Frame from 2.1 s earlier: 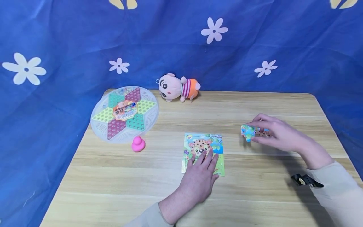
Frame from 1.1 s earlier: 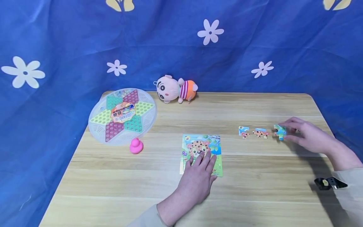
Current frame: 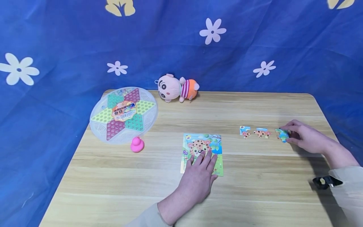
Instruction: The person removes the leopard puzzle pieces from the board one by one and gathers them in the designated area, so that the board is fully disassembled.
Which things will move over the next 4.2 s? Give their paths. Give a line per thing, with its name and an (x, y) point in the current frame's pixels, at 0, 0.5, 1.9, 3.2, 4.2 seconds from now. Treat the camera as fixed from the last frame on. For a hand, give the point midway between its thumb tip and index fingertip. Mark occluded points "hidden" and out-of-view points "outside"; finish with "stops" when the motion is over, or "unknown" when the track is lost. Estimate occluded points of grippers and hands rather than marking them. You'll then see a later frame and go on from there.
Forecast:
right hand: (275, 135) (276, 135) (216, 135) (178, 151) (179, 152)

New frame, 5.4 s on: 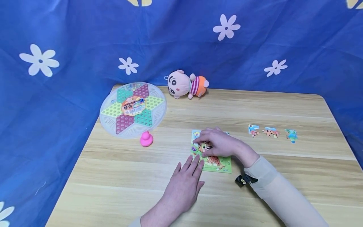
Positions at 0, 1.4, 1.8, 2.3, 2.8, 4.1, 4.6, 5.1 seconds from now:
green puzzle piece with purple flowers and leopard cheek: (200, 148) (199, 148) (200, 148) (200, 148) (202, 147) (208, 147) (225, 149) (249, 149)
right hand: (187, 150) (188, 147) (188, 146) (189, 147) (191, 149) (198, 147) (214, 149) (238, 150)

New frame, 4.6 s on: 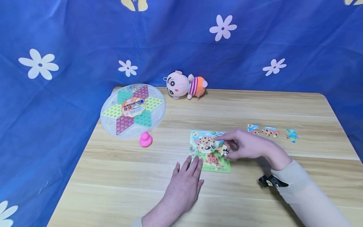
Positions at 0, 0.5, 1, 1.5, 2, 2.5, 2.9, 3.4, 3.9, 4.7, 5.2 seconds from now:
green puzzle piece with purple flowers and leopard cheek: (221, 149) (245, 149) (255, 148) (254, 145) stops
right hand: (211, 149) (235, 150) (244, 148) (245, 145) (246, 144) (249, 145) (249, 145) (228, 149) (204, 148) (198, 148) (198, 148)

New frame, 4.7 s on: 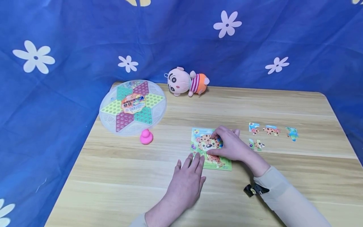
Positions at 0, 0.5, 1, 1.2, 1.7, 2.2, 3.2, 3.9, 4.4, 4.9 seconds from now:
leopard nose puzzle piece: (211, 146) (211, 146) (211, 147) (211, 146) (210, 146) (211, 146) (212, 146) (211, 144) (220, 142) (243, 143)
right hand: (200, 146) (200, 146) (200, 146) (200, 146) (202, 145) (202, 147) (203, 147) (203, 147) (212, 143) (235, 143)

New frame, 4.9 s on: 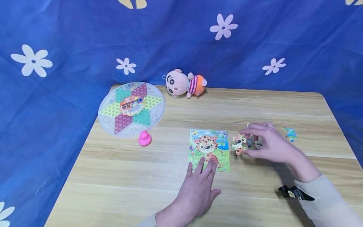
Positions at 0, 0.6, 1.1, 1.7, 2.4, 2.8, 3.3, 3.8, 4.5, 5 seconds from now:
leopard nose puzzle piece: (239, 144) (267, 145) (274, 146) (275, 147) (273, 144) stops
right hand: (233, 144) (261, 144) (268, 147) (267, 148) (260, 145) (239, 144) (217, 148) (210, 149) stops

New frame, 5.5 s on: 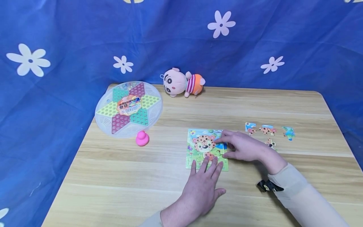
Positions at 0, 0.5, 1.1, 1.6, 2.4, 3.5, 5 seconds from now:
blue and green edge puzzle piece: (221, 148) (221, 146) (222, 145) (237, 144) (273, 146) (294, 149) (291, 149)
right hand: (209, 150) (211, 148) (215, 146) (232, 146) (269, 149) (289, 151) (283, 148)

